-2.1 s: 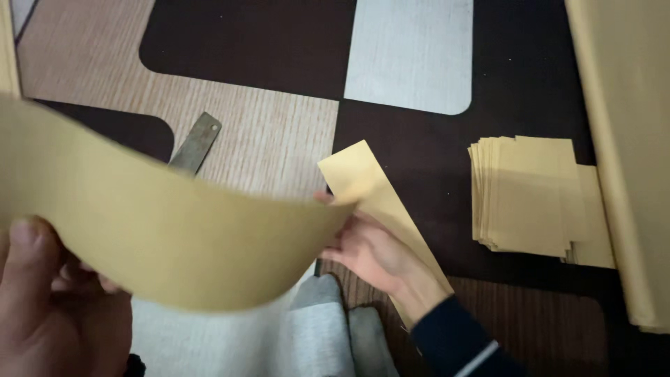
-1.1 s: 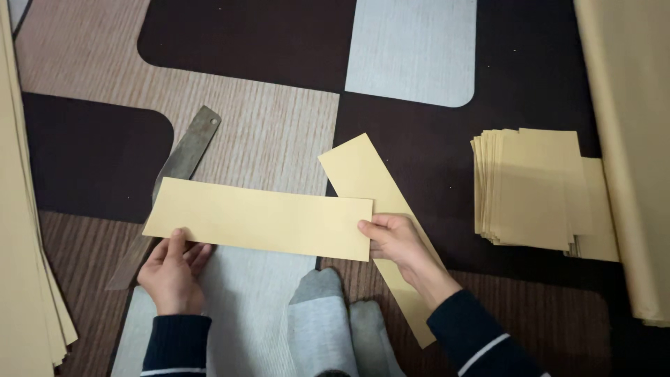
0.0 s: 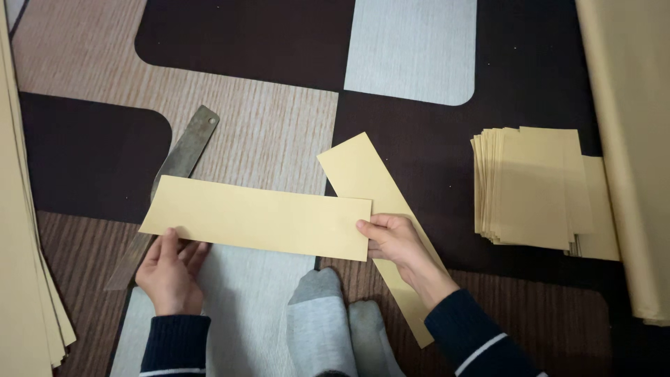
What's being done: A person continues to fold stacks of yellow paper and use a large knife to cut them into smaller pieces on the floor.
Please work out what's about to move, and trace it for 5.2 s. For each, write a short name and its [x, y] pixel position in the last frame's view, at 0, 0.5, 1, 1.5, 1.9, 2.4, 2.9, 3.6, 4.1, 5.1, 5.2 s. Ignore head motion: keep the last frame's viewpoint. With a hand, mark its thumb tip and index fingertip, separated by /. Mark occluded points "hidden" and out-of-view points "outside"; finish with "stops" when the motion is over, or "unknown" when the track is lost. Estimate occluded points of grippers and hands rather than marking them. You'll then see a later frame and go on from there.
large knife with wooden handle: [175, 170] [175, 170] [175, 170] [175, 170] [175, 170] [175, 170] [175, 170] [175, 170] [175, 170] [259, 243] [263, 244]
yellow paper strip: [259, 219] [268, 216] [304, 213] [305, 215] [304, 215] [306, 224] [306, 223] [310, 222] [351, 260] [417, 222] [416, 223]
left hand: [169, 231]/[178, 229] [221, 226]/[208, 209] [321, 253]/[332, 233] [322, 256]/[333, 234] [325, 258]/[334, 235] [264, 243]/[271, 215] [257, 233]/[268, 205] [268, 199]/[265, 196] [300, 225]/[307, 219] [216, 291]/[206, 257] [221, 293]/[210, 256]
right hand: [358, 225]/[352, 227] [346, 222]/[350, 226] [343, 224]/[337, 224] [343, 219]/[342, 231] [345, 220]/[341, 226] [343, 218]/[348, 223] [343, 218]/[347, 224] [353, 224]/[354, 227] [357, 252]/[356, 253] [428, 216]/[410, 214] [427, 217]/[408, 214]

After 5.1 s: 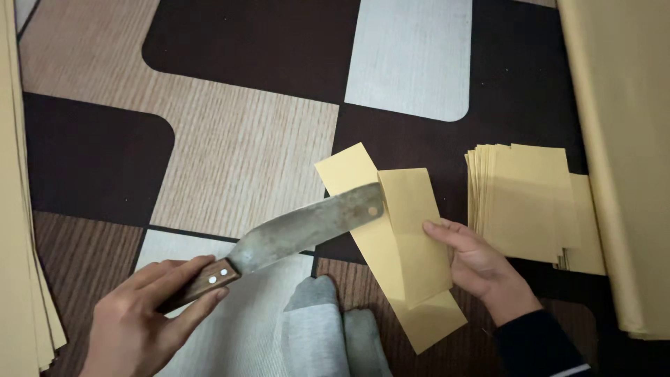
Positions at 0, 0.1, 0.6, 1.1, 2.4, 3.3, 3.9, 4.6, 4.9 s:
large knife with wooden handle: [267, 246] [271, 247] [292, 246] [307, 240] [255, 216] [120, 228] stops
yellow paper strip: [416, 232] [415, 233] [394, 252] [391, 257] [408, 284] hidden hidden hidden hidden
yellow paper strip: [379, 248] [379, 248] [379, 248] [379, 248] [379, 248] [379, 248] [386, 246] [344, 241] [316, 220]
left hand: [220, 294]/[211, 259] [224, 295]/[215, 259] [257, 282]/[247, 251] [277, 277]/[267, 242] [221, 260]/[212, 235] [271, 235]/[284, 214] [360, 224]/[360, 212] [282, 203]/[288, 206] [254, 212]/[253, 188]
right hand: [426, 227]/[409, 225] [425, 227]/[407, 225] [401, 244]/[389, 247] [397, 249]/[385, 249] [412, 265]/[406, 271] [470, 227]/[489, 213] [428, 302]/[446, 287] [409, 279]/[399, 277] [372, 243]/[377, 239]

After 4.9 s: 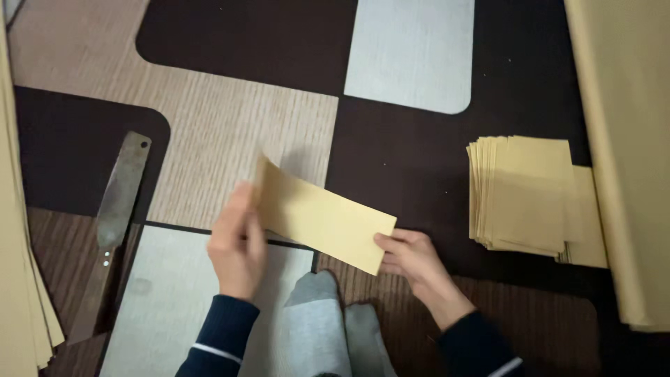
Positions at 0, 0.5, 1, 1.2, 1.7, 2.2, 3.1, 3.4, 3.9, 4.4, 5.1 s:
large knife with wooden handle: [113, 227] [113, 227] [113, 227] [113, 227] [113, 227] [113, 227] [113, 227] [113, 227] [113, 227] [113, 227] [165, 209]
yellow paper strip: [314, 216] [337, 223] [338, 224] [338, 225] [339, 228] [335, 234] [333, 222] [337, 233] [334, 217] [365, 266] [413, 240]
left hand: [250, 209]/[249, 184] [325, 255]/[342, 236] [325, 255]/[342, 237] [326, 256]/[343, 239] [318, 247]/[324, 223] [288, 242]/[300, 212] [334, 245]/[349, 225] [313, 223]/[320, 236] [321, 251]/[340, 226] [352, 307]/[372, 288] [156, 270]/[141, 249]
right hand: [370, 239]/[375, 234] [369, 236]/[368, 236] [369, 232]/[369, 237] [369, 232]/[368, 237] [371, 232]/[369, 237] [375, 231]/[374, 237] [380, 216]/[373, 227] [411, 205]/[388, 205] [446, 203]/[386, 220] [378, 253]/[368, 258] [424, 228]/[408, 229]

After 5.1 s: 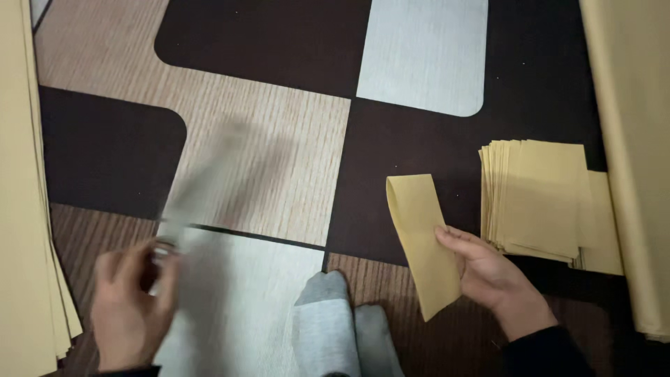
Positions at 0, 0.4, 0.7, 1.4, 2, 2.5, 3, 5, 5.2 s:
large knife with wooden handle: [183, 207] [282, 247] [282, 248] [315, 241] [321, 242] [319, 240] [297, 225] [162, 253] [162, 253]
yellow paper strip: [426, 243] [431, 240] [417, 244] [405, 258] [403, 269] [406, 273] [416, 288] hidden hidden
long yellow paper strip: hidden hidden hidden hidden hidden hidden hidden outside [54, 117]
left hand: [174, 267]/[160, 247] [252, 283]/[244, 252] [255, 284]/[247, 252] [295, 272]/[284, 239] [305, 273]/[292, 237] [304, 265]/[292, 230] [276, 256]/[270, 224] [35, 305]/[26, 313] [176, 233]/[162, 240]
right hand: [438, 232]/[421, 232] [445, 228]/[430, 229] [434, 235]/[417, 230] [416, 245]/[404, 244] [415, 256]/[401, 254] [416, 258]/[402, 259] [423, 269]/[409, 274] unknown

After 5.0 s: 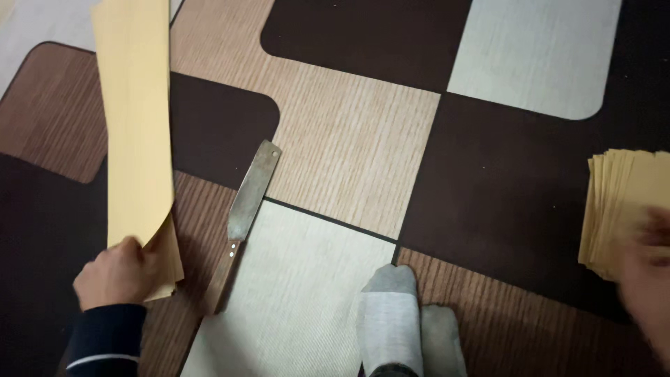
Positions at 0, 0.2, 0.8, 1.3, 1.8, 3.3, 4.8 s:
long yellow paper strip: [136, 131] [180, 103] [294, 160] [296, 168] [347, 203] [397, 209] [412, 228]
left hand: [152, 255]/[144, 260] [260, 212]/[247, 216] [393, 214]/[398, 241] [354, 217]/[361, 229] [264, 175]/[270, 167] [368, 227]/[391, 208] [320, 233]/[324, 194]

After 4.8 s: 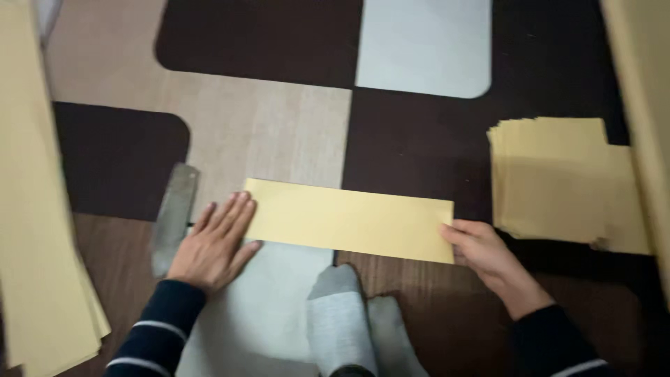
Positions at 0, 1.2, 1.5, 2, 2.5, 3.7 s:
large knife with wooden handle: [167, 254] [167, 254] [167, 254] [167, 254] [170, 256] [308, 209]
long yellow paper strip: [349, 221] [356, 226] [370, 235] [408, 256] [438, 248] [435, 237]
left hand: [258, 244]/[255, 202] [263, 203]/[253, 185] [280, 195]/[273, 198] [339, 197]/[334, 190] [179, 294]/[148, 288] [296, 239]/[281, 214]
right hand: [438, 227]/[435, 229] [449, 240]/[440, 237] [468, 260]/[459, 263] [395, 235]/[394, 209] [439, 220]/[431, 231] [433, 195]/[423, 203]

